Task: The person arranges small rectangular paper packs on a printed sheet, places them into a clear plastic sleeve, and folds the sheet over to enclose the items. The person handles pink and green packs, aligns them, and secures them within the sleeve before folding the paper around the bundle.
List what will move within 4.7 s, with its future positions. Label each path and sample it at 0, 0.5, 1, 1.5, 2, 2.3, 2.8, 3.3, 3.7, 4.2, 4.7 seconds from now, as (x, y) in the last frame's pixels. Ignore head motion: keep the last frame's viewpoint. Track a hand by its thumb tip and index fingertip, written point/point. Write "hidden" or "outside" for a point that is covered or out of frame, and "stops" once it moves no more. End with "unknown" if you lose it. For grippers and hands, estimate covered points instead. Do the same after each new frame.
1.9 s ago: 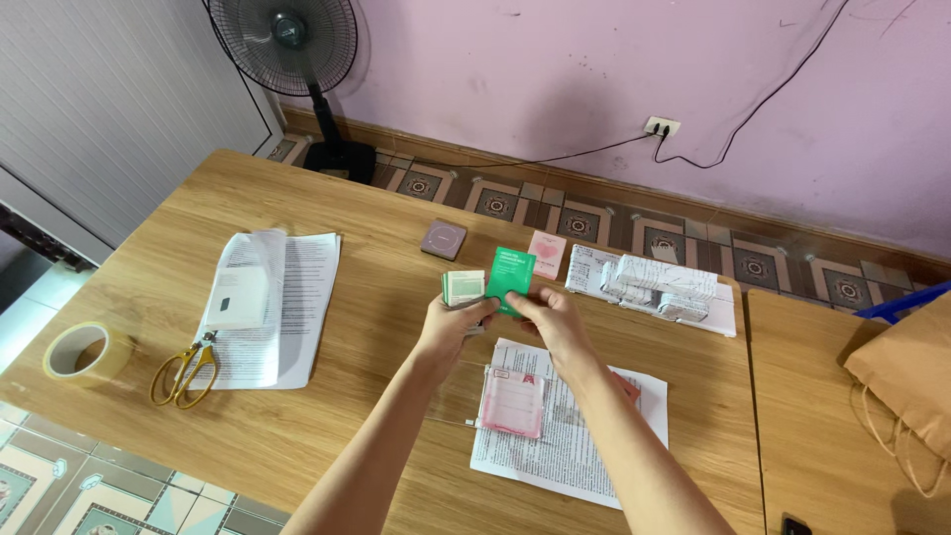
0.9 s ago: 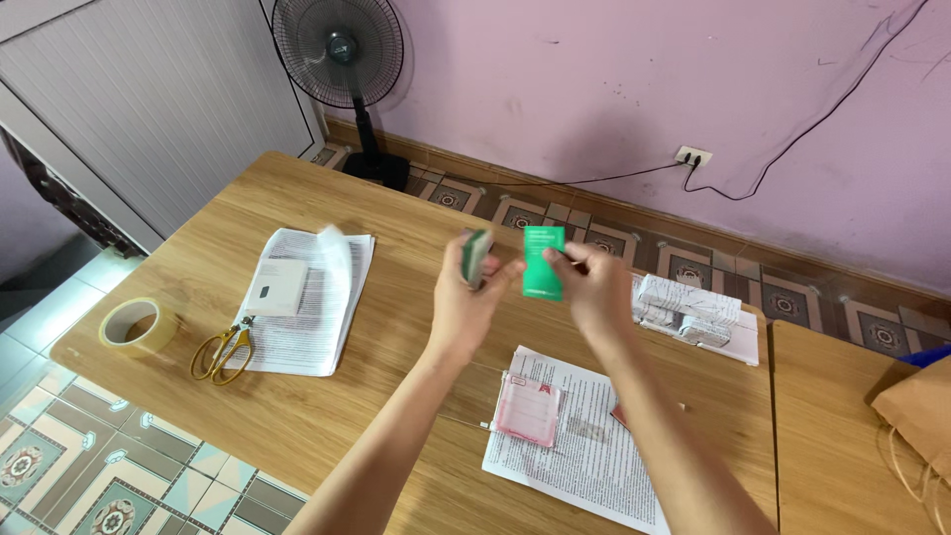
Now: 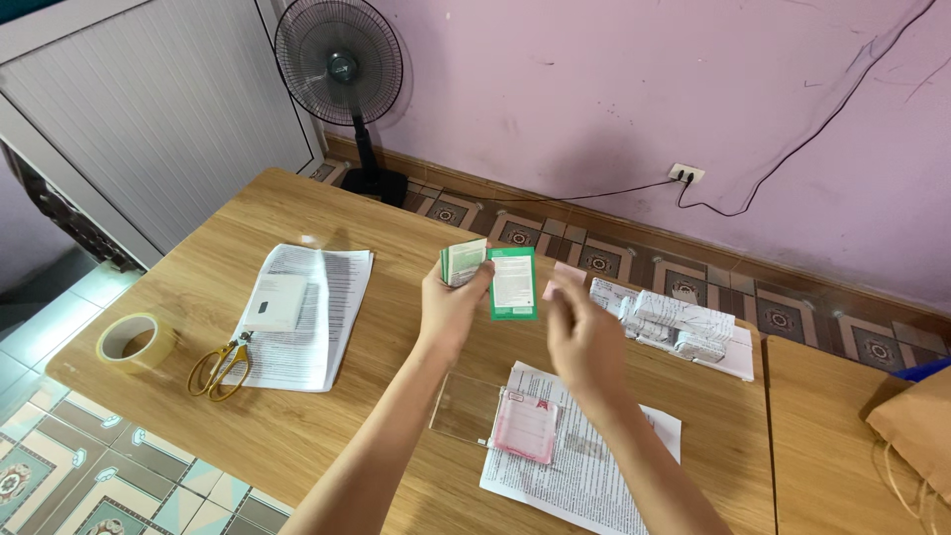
dark green sachet: (513, 284) (542, 303) (571, 305) (545, 303) (527, 380) (522, 410) (519, 401) stops
white sachet with green print: (467, 262) (488, 291) (435, 292) (481, 292) hidden hidden hidden hidden hidden hidden hidden
left hand: (490, 265)/(490, 249) (501, 282)/(502, 264) (405, 265)/(439, 253) (483, 307)/(490, 277) (480, 385)/(479, 366) (486, 411)/(491, 380) (497, 425)/(506, 379) (498, 425)/(513, 395) (498, 425)/(510, 394) (498, 426)/(510, 395) (493, 404)/(507, 379)
right hand: (548, 296)/(543, 273) (552, 290)/(527, 275) (587, 293)/(552, 274) (555, 303)/(547, 290) (539, 387)/(539, 383) (533, 416)/(535, 413) (527, 412)/(534, 410) (526, 412)/(540, 408) (528, 416)/(537, 410) (530, 415)/(538, 410) (523, 409)/(518, 405)

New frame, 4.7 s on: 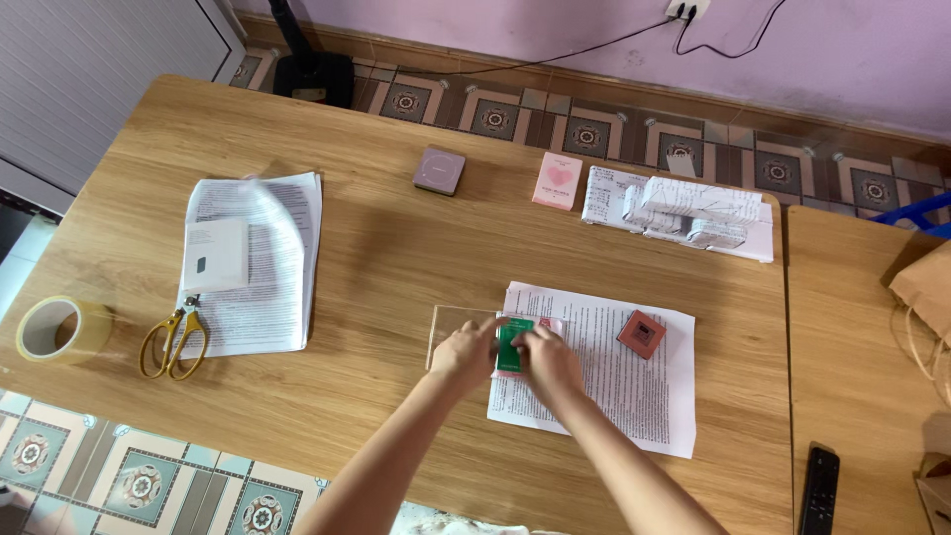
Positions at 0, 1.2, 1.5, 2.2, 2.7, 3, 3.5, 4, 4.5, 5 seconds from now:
white sachet with green print: hidden (436, 226) (403, 227) (249, 147) outside (81, 99) (475, 119) (683, 166) (608, 270) (570, 313)
light green sachet: hidden (412, 259) (364, 237) (188, 199) outside (16, 174) (392, 166) (598, 222) (544, 289) (519, 298)
left hand: (491, 347)/(502, 317) (420, 231)/(432, 215) (397, 226)/(395, 193) (207, 161)/(198, 138) outside (21, 118)/(4, 99) (438, 131)/(415, 108) (655, 191)/(627, 160) (588, 281)/(568, 258) (555, 318)/(547, 291)
right hand: (523, 347)/(518, 343) (435, 264)/(441, 253) (423, 239)/(428, 228) (262, 155)/(271, 157) outside (73, 44)/(94, 78) (504, 79)/(495, 102) (714, 162)/(699, 144) (631, 266)/(629, 251) (592, 308)/(591, 299)

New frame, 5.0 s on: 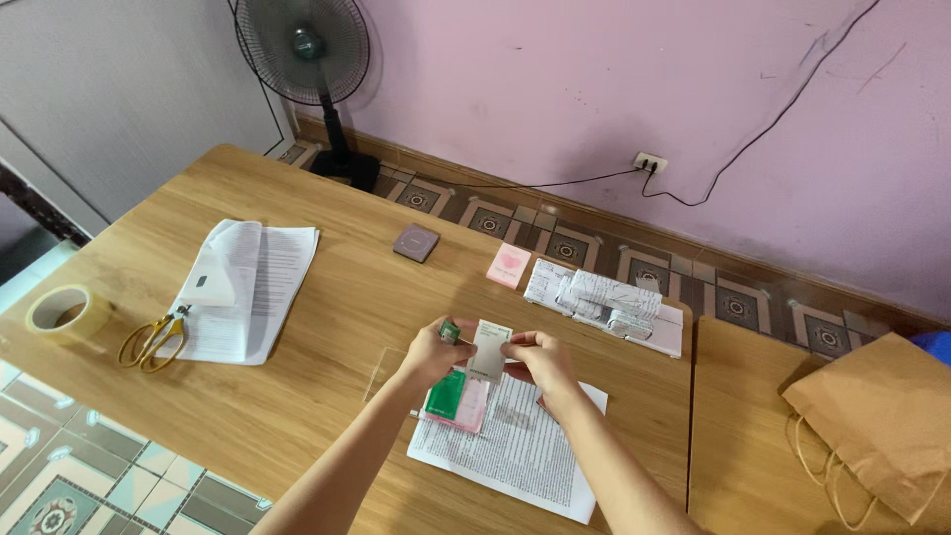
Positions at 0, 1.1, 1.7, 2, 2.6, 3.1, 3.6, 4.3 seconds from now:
white sachet with green print: (489, 351) (466, 393) (468, 395) (470, 397) (469, 396) (470, 395) (468, 378) hidden
light green sachet: (449, 331) (444, 366) (452, 377) (452, 380) (446, 373) (447, 374) (446, 370) (351, 327)
left hand: (475, 352)/(474, 330) (454, 391)/(456, 371) (451, 393)/(455, 374) (456, 396)/(457, 378) (451, 391)/(455, 377) (452, 391)/(455, 377) (457, 390)/(455, 378) (319, 301)/(363, 284)
right hand: (506, 347)/(510, 343) (489, 389)/(488, 387) (493, 407)/(491, 398) (494, 408)/(489, 394) (494, 415)/(490, 401) (488, 422)/(490, 400) (487, 413)/(460, 382) (395, 316)/(395, 314)

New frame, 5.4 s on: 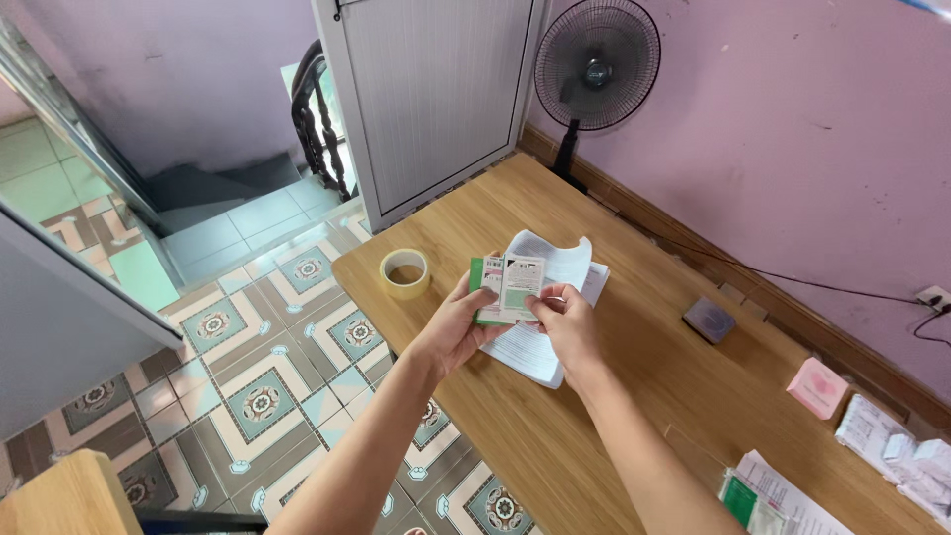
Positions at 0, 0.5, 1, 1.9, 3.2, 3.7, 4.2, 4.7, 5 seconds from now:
white sachet with green print: (522, 287) (480, 266) (472, 296) (508, 275) (540, 320) (673, 411) (735, 507) (709, 501) (710, 498)
dark green sachet: hidden (465, 259) (467, 279) (450, 277) (500, 300) (626, 378) (669, 433) (669, 452) (685, 454)
pale pink sachet: (492, 278) (447, 259) (440, 268) hidden hidden hidden hidden hidden hidden
left hand: (493, 292)/(498, 257) (471, 267)/(466, 233) (462, 275)/(468, 267) (467, 260)/(480, 255) (532, 311)/(532, 287) (658, 398)/(657, 381) (691, 454)/(682, 451) (680, 477)/(671, 464) (693, 488)/(683, 468)
right hand: (528, 297)/(536, 296) (494, 279)/(501, 273) (490, 280)/(489, 277) (516, 285)/(513, 289) (554, 329)/(554, 332) (688, 419)/(678, 422) (754, 519)/(741, 516) (724, 512)/(719, 515) (720, 506)/(724, 516)

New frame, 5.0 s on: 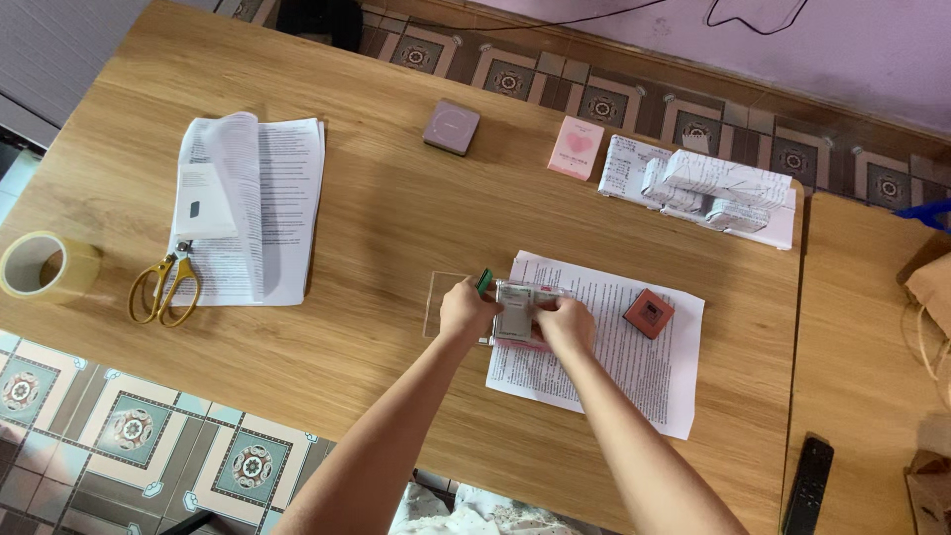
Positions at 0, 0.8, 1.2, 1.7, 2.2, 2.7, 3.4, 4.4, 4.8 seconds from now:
dark green sachet: (486, 281) (492, 284) (490, 281) (428, 276) (208, 278) outside outside outside (74, 272)
pale pink sachet: hidden hidden hidden (403, 265) (236, 261) (96, 284) hidden (51, 259) (124, 246)
light green sachet: hidden hidden hidden (392, 266) (208, 265) (83, 273) (79, 253) (16, 262) (90, 249)
left hand: (501, 308)/(490, 293) (500, 313)/(492, 293) (501, 307)/(491, 289) (423, 261)/(431, 256) (200, 244)/(238, 240) (96, 278)/(124, 258) (43, 251)/(65, 244) (44, 264)/(79, 243) (145, 268)/(165, 252)
right hand: (532, 309)/(541, 313) (526, 311)/(533, 311) (528, 304)/(537, 307) (445, 272)/(456, 271) (267, 261)/(266, 247) (113, 280)/(75, 285) (104, 236)/(106, 232) (91, 249)/(111, 231) (210, 198)/(209, 210)

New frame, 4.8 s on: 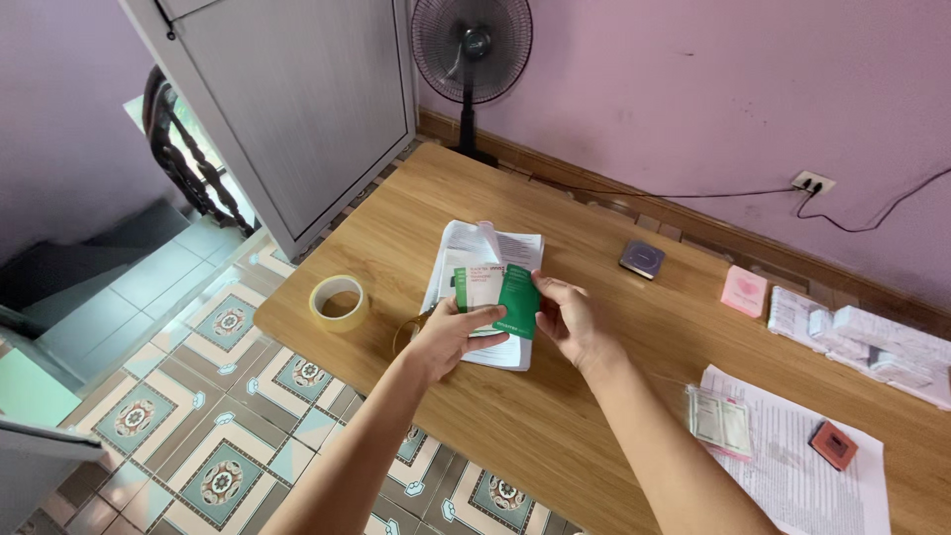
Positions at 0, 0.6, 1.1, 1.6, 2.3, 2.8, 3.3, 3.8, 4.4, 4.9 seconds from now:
dark green sachet: (517, 300) (675, 347) (719, 413) (723, 424) stops
pale pink sachet: (484, 293) (633, 336) (684, 396) (695, 409) (701, 408) (673, 384) (682, 371) (563, 294) (452, 256) (453, 264)
light green sachet: (462, 291) (614, 328) (670, 388) (680, 399) (691, 400) (664, 383) (664, 366) (535, 293) (370, 283) (364, 275)
left hand: (500, 310)/(503, 302) (657, 356)/(648, 350) (705, 419)/(691, 415) (710, 431)/(693, 427) (707, 428)/(687, 415) (682, 402)/(671, 372) (697, 394)/(682, 372) (558, 297)/(553, 288) (379, 281)/(376, 267) (347, 256)/(374, 258)
right hand: (539, 272)/(530, 280) (687, 324)/(677, 327) (755, 408)/(746, 412) (744, 429)/(729, 424) (740, 451)/(719, 429) (729, 447)/(708, 426) (695, 380)/(691, 381) (571, 303)/(569, 306) (452, 270)/(449, 256) (455, 260)/(452, 268)

